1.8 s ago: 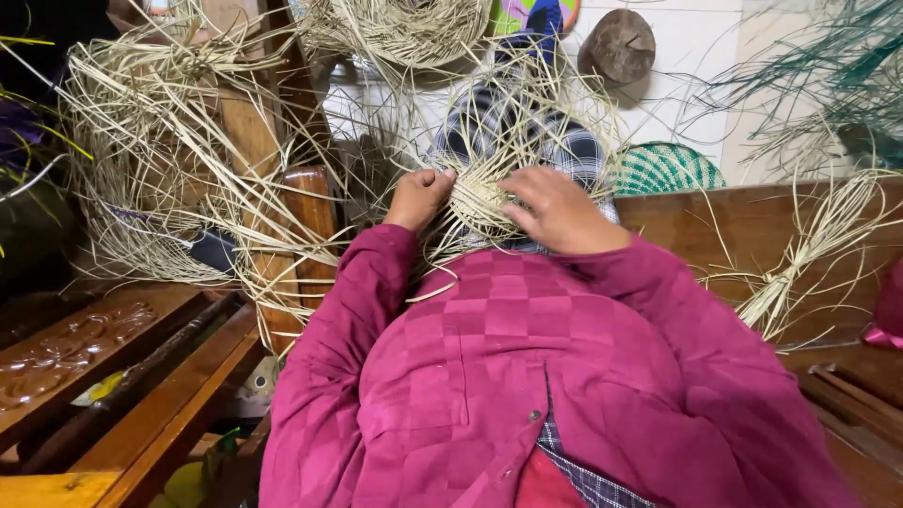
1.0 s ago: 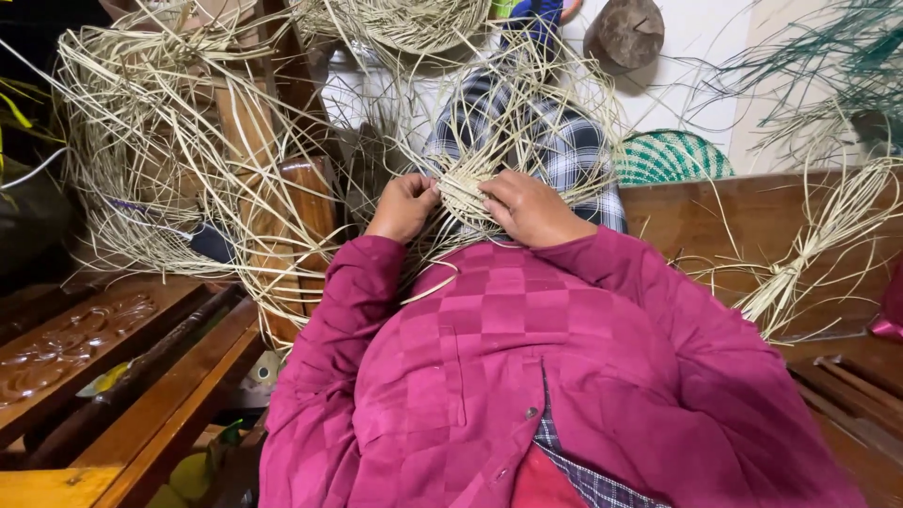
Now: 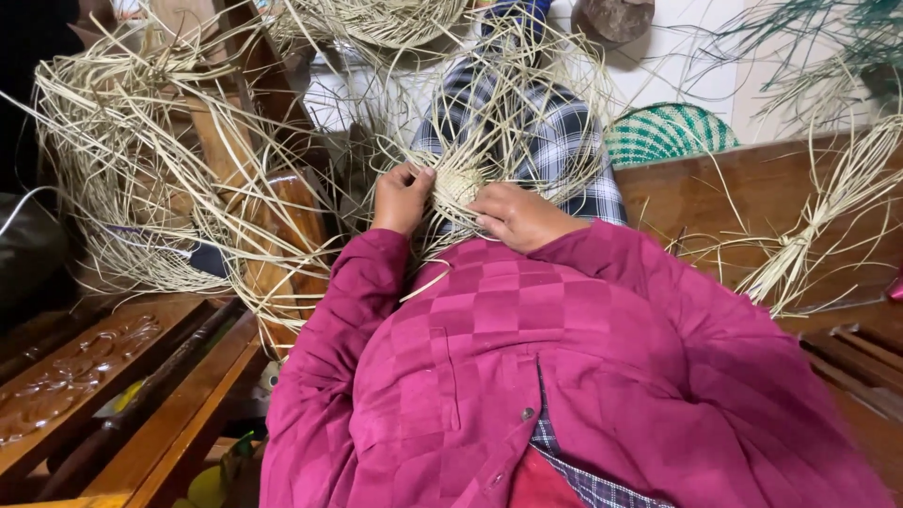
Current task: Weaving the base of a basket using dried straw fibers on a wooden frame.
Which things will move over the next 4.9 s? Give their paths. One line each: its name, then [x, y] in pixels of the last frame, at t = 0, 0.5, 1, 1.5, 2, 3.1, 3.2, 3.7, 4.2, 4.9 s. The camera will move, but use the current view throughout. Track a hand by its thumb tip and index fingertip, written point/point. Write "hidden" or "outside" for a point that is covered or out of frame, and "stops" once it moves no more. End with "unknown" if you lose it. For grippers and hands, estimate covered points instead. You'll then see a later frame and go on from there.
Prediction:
small woven straw basket base with loose strands: [457, 185] [456, 185] [463, 186] [454, 200] [447, 207] [441, 212] [441, 212] [438, 213] [439, 213] [444, 206]
left hand: [430, 173]/[430, 184] [433, 172]/[431, 182] [459, 174]/[456, 181] [430, 203]/[431, 186] [431, 204]/[430, 172] [435, 213]/[439, 180] [437, 212]/[440, 179] [429, 218]/[431, 188] [434, 215]/[434, 189] [444, 206]/[439, 171]
right hand: [477, 220]/[470, 211] [486, 212]/[479, 204] [485, 217]/[474, 208] [489, 226]/[471, 214] [491, 228]/[469, 210] [476, 227]/[450, 218] stops

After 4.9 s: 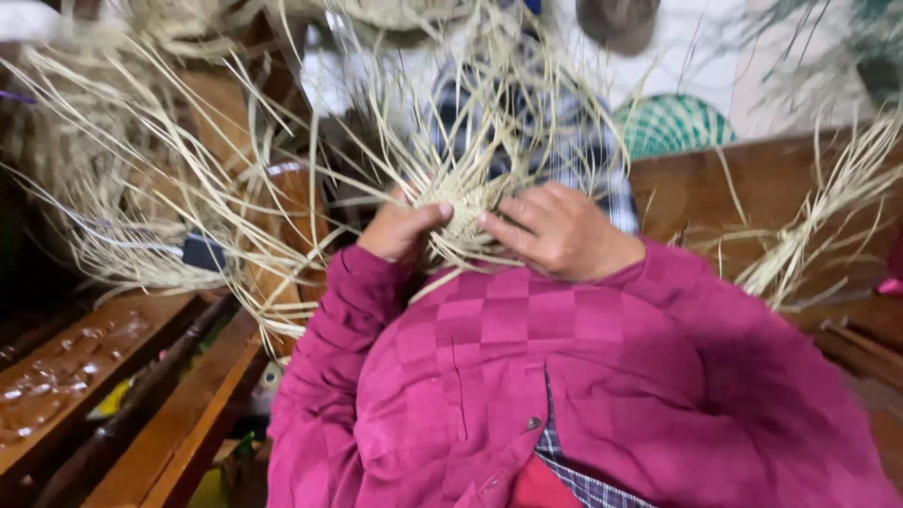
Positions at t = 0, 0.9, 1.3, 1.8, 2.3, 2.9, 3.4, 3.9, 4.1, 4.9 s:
left hand: [466, 209]/[460, 170] [448, 204]/[450, 171] [447, 209]/[447, 171] [450, 210]/[449, 181] [453, 215]/[453, 184] [464, 211]/[466, 183] [466, 210]/[470, 185] [466, 210]/[470, 187] [468, 211]/[472, 186] [471, 205]/[476, 178]
right hand: [504, 238]/[479, 219] [518, 220]/[493, 198] [509, 231]/[479, 212] [508, 226]/[481, 203] [509, 227]/[482, 200] [506, 220]/[481, 193] [504, 218]/[477, 191] [504, 223]/[477, 194] [503, 221]/[472, 194] [501, 212]/[470, 181]

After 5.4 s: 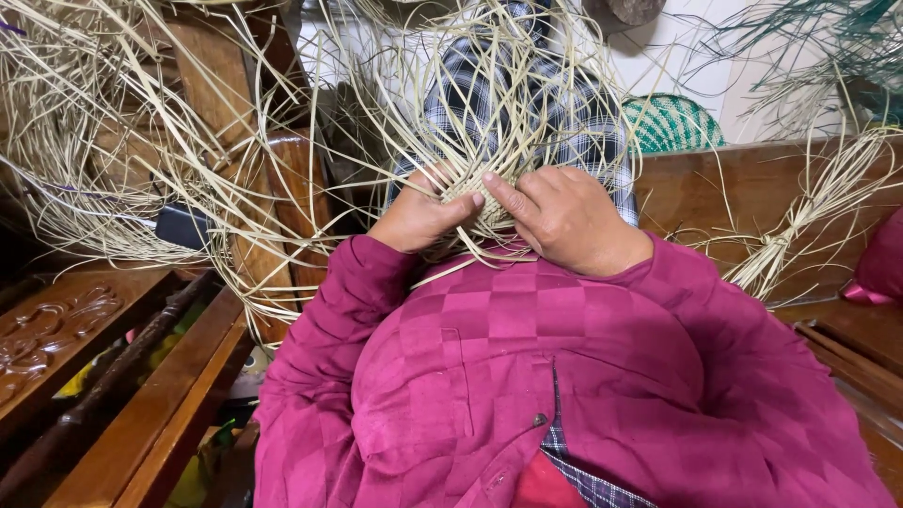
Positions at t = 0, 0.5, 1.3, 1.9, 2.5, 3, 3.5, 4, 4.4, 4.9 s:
small woven straw basket base with loose strands: [481, 196] [480, 194] [480, 195] [477, 167] [474, 147] [489, 159] [478, 165] [478, 164] [471, 164] [466, 166]
left hand: [482, 201]/[489, 176] [483, 200]/[490, 175] [487, 201]/[495, 181] [480, 174]/[477, 153] [480, 117]/[459, 142] [481, 138]/[465, 158] [451, 140]/[454, 146] [445, 138]/[458, 166] [443, 168]/[447, 170] [442, 169]/[446, 173]
right hand: [513, 208]/[480, 174] [515, 206]/[475, 174] [515, 206]/[472, 173] [521, 194]/[491, 159] [512, 182]/[487, 151] [508, 134]/[485, 121] [489, 141]/[480, 133] [476, 136]/[488, 139] [475, 142]/[488, 143] [467, 189]/[480, 185]

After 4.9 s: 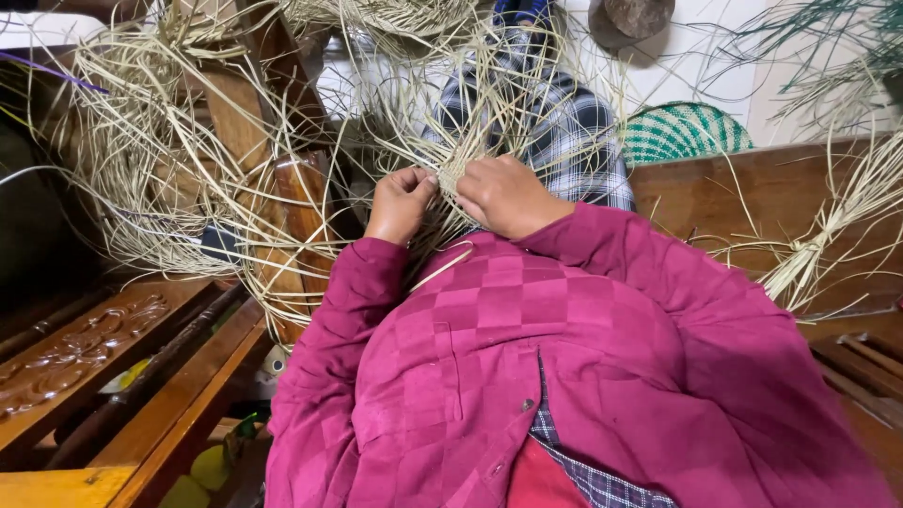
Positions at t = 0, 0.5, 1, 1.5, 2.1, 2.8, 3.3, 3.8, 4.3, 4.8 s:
right hand: [455, 197]/[469, 193] [460, 197]/[466, 190] [461, 198]/[469, 191] [464, 199]/[470, 194] [464, 201]/[471, 194] [471, 211]/[479, 195] [473, 214]/[478, 201] [473, 216]/[477, 202] [472, 218]/[479, 207] [472, 219]/[483, 210]

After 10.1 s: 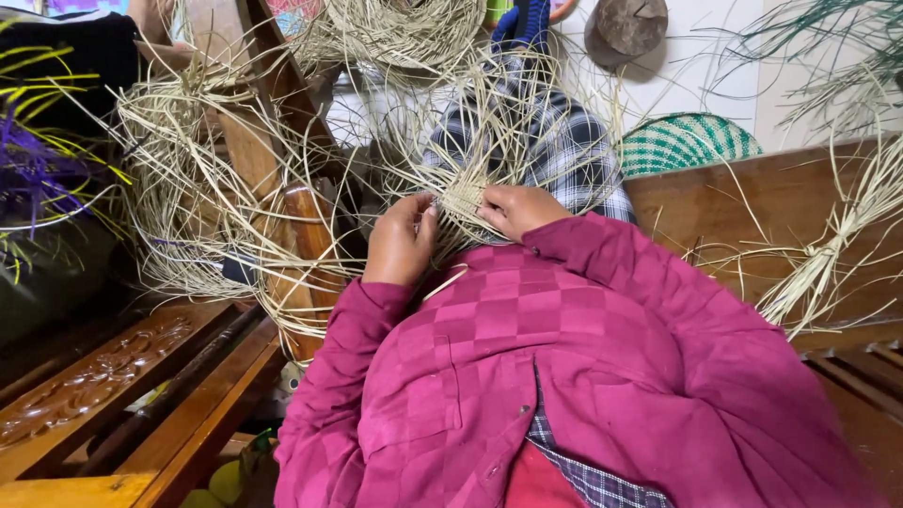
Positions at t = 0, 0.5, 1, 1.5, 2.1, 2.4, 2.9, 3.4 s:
left hand: [435, 210]/[431, 201] [435, 209]/[434, 200] [438, 207]/[440, 203] [443, 203]/[444, 201] [446, 206]/[447, 205] [436, 206]/[427, 185] [403, 235]/[401, 204] [158, 134]/[133, 112]
right hand: [480, 213]/[492, 213] [483, 215]/[494, 214] [484, 215]/[493, 214] [483, 216]/[493, 217] [489, 195]/[490, 192] [504, 189]/[500, 185] [571, 163]/[568, 153] [611, 163]/[608, 152]

